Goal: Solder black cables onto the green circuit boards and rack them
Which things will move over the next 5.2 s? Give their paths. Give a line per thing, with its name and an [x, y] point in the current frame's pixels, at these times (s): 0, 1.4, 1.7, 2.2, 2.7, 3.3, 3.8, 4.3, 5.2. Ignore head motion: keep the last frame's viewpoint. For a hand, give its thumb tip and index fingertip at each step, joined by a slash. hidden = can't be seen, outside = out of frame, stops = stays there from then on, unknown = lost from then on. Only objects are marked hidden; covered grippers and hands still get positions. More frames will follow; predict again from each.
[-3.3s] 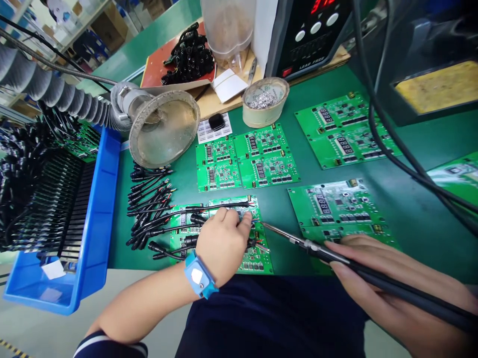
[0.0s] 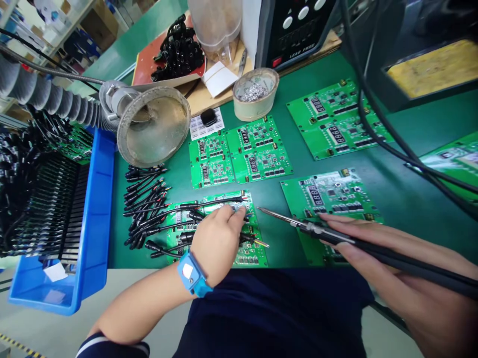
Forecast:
soldering iron: [364, 247] [358, 251] [361, 247] [375, 245] [329, 218] [323, 224] [371, 245] [385, 297] [378, 303]
black cable with plug: [223, 237] [223, 237] [223, 237] [219, 217] [231, 229] [232, 236] [227, 248] [226, 265] [227, 264]
left hand: [236, 222]/[243, 208] [240, 218]/[244, 209] [239, 218]/[243, 208] [232, 212]/[243, 201] [266, 219]/[279, 206] [270, 226]/[276, 221] [266, 230]/[259, 212] [255, 263]/[258, 254] [254, 262]/[256, 253]
right hand: [335, 243]/[330, 226] [323, 244]/[317, 229] [345, 245]/[339, 227] [353, 250]/[370, 231] [287, 216]/[309, 186] [283, 222]/[294, 193] [314, 238]/[342, 214] [364, 294]/[352, 277] [349, 301]/[341, 275]

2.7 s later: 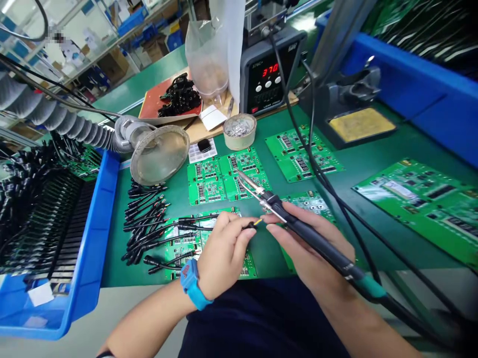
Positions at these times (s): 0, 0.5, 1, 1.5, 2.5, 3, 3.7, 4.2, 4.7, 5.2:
soldering iron: [299, 229] [294, 233] [328, 249] [355, 301] [351, 309] [351, 311] [344, 306] [341, 305] [344, 304] [346, 304]
black cable with plug: [224, 234] [226, 238] [222, 245] [220, 277] [221, 279] [221, 280] [222, 281] stops
left hand: [252, 230]/[263, 220] [256, 236]/[262, 232] [252, 238]/[247, 223] [247, 274]/[250, 266] [247, 273]/[248, 265] [246, 272]/[248, 268] [245, 273]/[246, 272] [246, 272]/[247, 271] [246, 272]/[247, 270] [241, 271]/[244, 268]
right hand: [269, 228]/[283, 204] [266, 232]/[272, 209] [290, 245]/[307, 226] [338, 299]/[330, 286] [330, 309]/[321, 284] [327, 314]/[318, 289] [332, 302]/[326, 290] [330, 302]/[322, 290] unknown

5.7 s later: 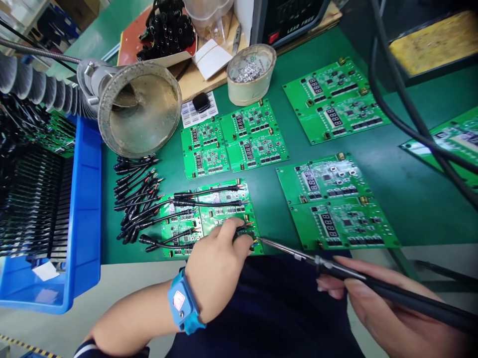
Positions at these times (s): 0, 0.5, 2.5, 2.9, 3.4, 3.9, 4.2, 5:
soldering iron: [364, 279] [363, 279] outside hidden hidden outside stops
green circuit board panel: [228, 218] [228, 218] [228, 218] [236, 210] [247, 211] [238, 213] [238, 213] [244, 226]
black cable with plug: [208, 204] [208, 204] [208, 204] [208, 204] [208, 204] [208, 204] [216, 205] [276, 173]
black cable with plug: [223, 252] [223, 252] [229, 241] [239, 234] [247, 241] [235, 243] [234, 248] [304, 191]
left hand: [244, 245]/[248, 240] [249, 247]/[249, 240] [249, 244]/[249, 241] [258, 259]/[263, 243] unknown
right hand: [336, 281]/[330, 259] [337, 281]/[333, 259] outside unknown

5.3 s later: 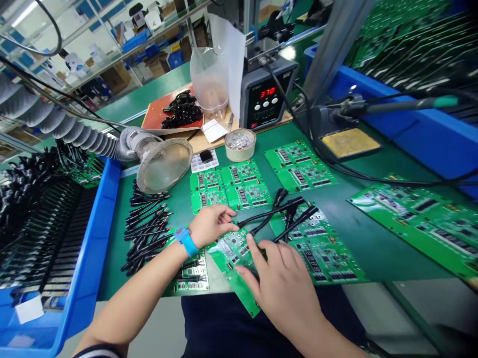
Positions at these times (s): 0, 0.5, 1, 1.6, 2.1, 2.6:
green circuit board panel: [243, 266] [253, 258] stops
green circuit board panel: [188, 266] [188, 266] [194, 282] [194, 287] [192, 282] [191, 288]
left hand: [239, 231]/[234, 218] [219, 232]/[219, 221] [189, 270]/[188, 248] [185, 258]/[193, 244] [171, 266]/[174, 274] [172, 290]/[172, 256]
right hand: [239, 263]/[246, 237] [189, 289]/[185, 267] [207, 292]/[197, 291] [219, 293]/[220, 270] [210, 290]/[206, 264] [210, 307]/[196, 236]

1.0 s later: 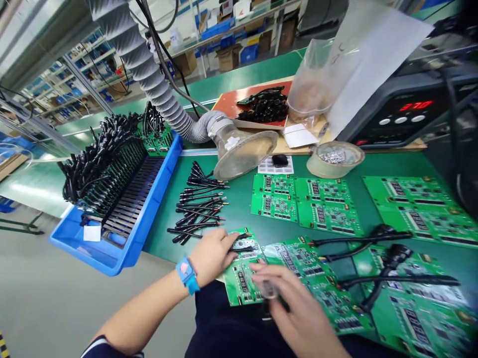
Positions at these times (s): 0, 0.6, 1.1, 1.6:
green circuit board panel: [243, 268] [246, 273] [248, 268] [268, 273]
left hand: [236, 256]/[239, 236] [249, 243]/[249, 234] [232, 244]/[228, 252] [244, 265]/[235, 236]
right hand: [267, 285]/[252, 279] [278, 292]/[281, 271] [272, 284]/[267, 259] [311, 301]/[292, 227]

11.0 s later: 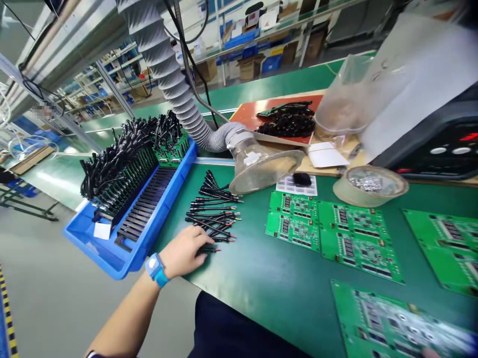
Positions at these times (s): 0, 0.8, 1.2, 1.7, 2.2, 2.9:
green circuit board panel: hidden [366, 332] [373, 337] stops
black cable with plug: [196, 251] [208, 232] [236, 261] [241, 264] [256, 262] [256, 260]
left hand: [205, 253]/[216, 245] [203, 237]/[226, 230] [255, 268]/[264, 264] [262, 274]/[270, 267] [291, 276]/[287, 266] [291, 272]/[283, 264]

